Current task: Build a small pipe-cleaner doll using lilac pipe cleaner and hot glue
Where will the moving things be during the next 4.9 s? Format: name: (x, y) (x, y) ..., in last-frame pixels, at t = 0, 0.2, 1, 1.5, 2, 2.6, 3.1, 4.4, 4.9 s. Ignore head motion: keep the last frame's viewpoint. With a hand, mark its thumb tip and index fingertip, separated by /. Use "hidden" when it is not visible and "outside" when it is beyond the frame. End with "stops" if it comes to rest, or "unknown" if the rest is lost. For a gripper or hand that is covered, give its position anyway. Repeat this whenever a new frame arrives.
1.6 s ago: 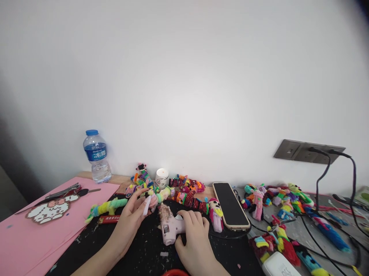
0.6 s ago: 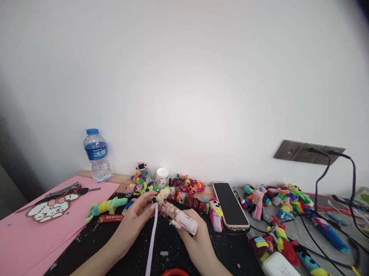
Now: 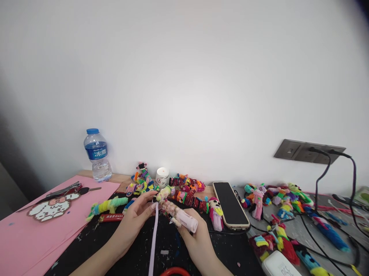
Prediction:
pale pink hot glue gun: (179, 216) (179, 216) (180, 214) (181, 215) (182, 213) (170, 230) (167, 242) stops
small doll with lilac pipe cleaner: (156, 207) (156, 207) (156, 206) (156, 206) (156, 206) (153, 204) (169, 224) (171, 234) (171, 234)
left hand: (155, 202)/(157, 192) (156, 202)/(158, 192) (156, 201)/(158, 192) (156, 201)/(158, 191) (155, 201)/(158, 190) (152, 200)/(154, 191) (161, 221)/(172, 215) (167, 231)/(173, 221) (166, 229)/(171, 220)
right hand: (178, 223)/(177, 222) (178, 223)/(177, 222) (179, 221)/(177, 221) (180, 220)/(178, 218) (181, 219)/(179, 215) (186, 238)/(174, 214) (178, 242)/(177, 240) (183, 228)/(177, 238) (183, 227)/(175, 237)

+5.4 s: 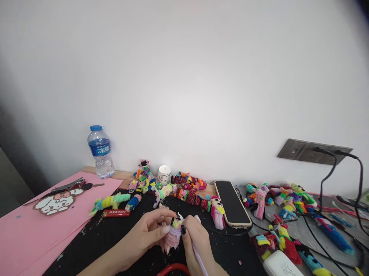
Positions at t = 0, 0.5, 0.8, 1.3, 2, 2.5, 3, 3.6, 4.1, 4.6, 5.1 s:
pale pink hot glue gun: (170, 239) (170, 239) (170, 239) (170, 239) (170, 239) (170, 239) (168, 231) (169, 232) (173, 224) (190, 212) (187, 214)
small doll with lilac pipe cleaner: (174, 232) (174, 232) (174, 231) (173, 229) (173, 230) (172, 225) (153, 199) (153, 199) (153, 199) (164, 206) (161, 208)
left hand: (171, 228)/(176, 219) (171, 233)/(175, 219) (174, 235)/(176, 218) (173, 230)/(175, 214) (170, 231)/(174, 224) (167, 223)/(171, 218) (153, 196)/(153, 186) (152, 196)/(154, 192) (154, 196)/(155, 190) (162, 202)/(165, 198) (161, 205)/(165, 199)
right hand: (185, 227)/(178, 238) (185, 229)/(179, 239) (185, 228)/(180, 239) (181, 229)/(178, 240) (182, 233)/(178, 245) (180, 235)/(177, 246) (188, 231)/(177, 218) (189, 239)/(174, 215) (190, 234)/(179, 212) (188, 219)/(185, 217) (184, 222)/(182, 221)

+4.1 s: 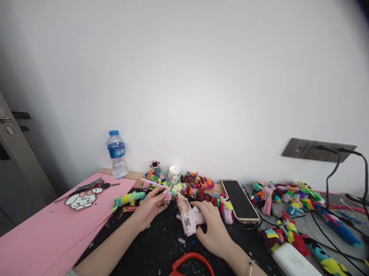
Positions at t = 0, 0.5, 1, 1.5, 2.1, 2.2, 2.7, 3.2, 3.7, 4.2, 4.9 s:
pale pink hot glue gun: (189, 216) (203, 205) (201, 208) (201, 209) (201, 208) (201, 209) (191, 212) (190, 220) stops
small doll with lilac pipe cleaner: (167, 195) (178, 202) (175, 204) (175, 204) (174, 203) (173, 203) (168, 196) (178, 207) (182, 210) (183, 213) (184, 214)
left hand: (169, 192)/(168, 188) (177, 198)/(179, 195) (176, 200)/(178, 196) (174, 201)/(176, 195) (173, 200)/(175, 193) (173, 199)/(175, 192) (167, 193)/(167, 185) (177, 204)/(180, 197) (181, 212)/(186, 204) (180, 209)/(183, 202) (184, 217)/(185, 203)
right hand: (203, 227)/(192, 207) (200, 213)/(197, 211) (197, 216)/(195, 215) (197, 217)/(194, 214) (197, 216)/(193, 213) (197, 216)/(195, 216) (203, 224)/(193, 204) (191, 231)/(190, 219) (197, 230)/(195, 232) (197, 223)/(194, 228) (196, 222)/(192, 228)

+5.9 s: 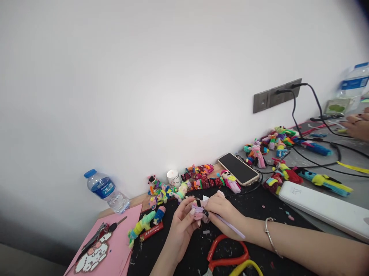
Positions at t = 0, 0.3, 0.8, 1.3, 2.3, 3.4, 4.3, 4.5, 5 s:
left hand: (196, 209)/(194, 199) (195, 210)/(195, 201) (195, 212)/(196, 201) (201, 215)/(199, 201) (201, 213)/(200, 203) (200, 213)/(200, 204) (199, 211)/(199, 202) stops

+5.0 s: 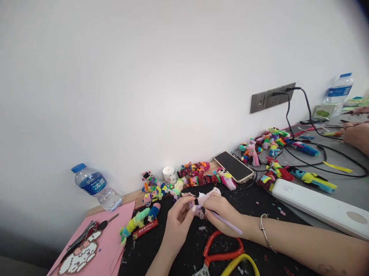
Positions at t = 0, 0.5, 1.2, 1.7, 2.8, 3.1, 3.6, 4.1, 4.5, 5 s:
pale pink hot glue gun: (201, 205) (201, 205) (199, 204) (200, 200) (200, 197) stops
small doll with lilac pipe cleaner: (195, 207) (182, 200) (174, 195) (177, 196) (177, 195) stops
left hand: (194, 207)/(196, 200) (183, 200)/(183, 192) (171, 195)/(166, 184) (175, 196)/(172, 186) (175, 196)/(172, 186) (175, 196)/(172, 186) (174, 197)/(171, 186) (174, 196)/(170, 186) stops
right hand: (206, 209)/(208, 220) (208, 215)/(201, 214) (208, 204)/(200, 197) (202, 203)/(201, 201) (202, 201)/(202, 202) (202, 200)/(202, 201) (203, 200)/(204, 202) (203, 200)/(204, 202) (204, 199)/(204, 201) (206, 200)/(199, 195)

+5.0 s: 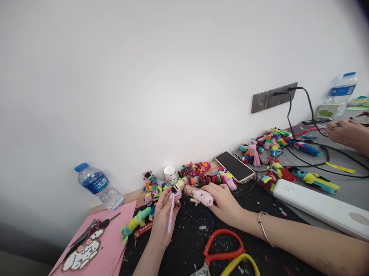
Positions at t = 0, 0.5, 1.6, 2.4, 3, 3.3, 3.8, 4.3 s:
pale pink hot glue gun: (199, 196) (199, 207) (204, 210) stops
small doll with lilac pipe cleaner: (176, 193) (174, 196) (193, 206) (194, 206) (196, 209) (196, 209) (196, 210) (197, 213)
left hand: (173, 195)/(169, 185) (173, 195)/(172, 187) (189, 206)/(195, 201) (189, 204)/(189, 196) (190, 207)/(192, 202) (190, 207)/(192, 202) (191, 208)/(193, 203) (194, 210)/(196, 206)
right hand: (207, 200)/(200, 195) (214, 207)/(200, 195) (210, 213)/(206, 215) (207, 206)/(203, 209) (208, 208)/(202, 212) (208, 208)/(202, 212) (206, 210)/(201, 214) (207, 212)/(206, 219)

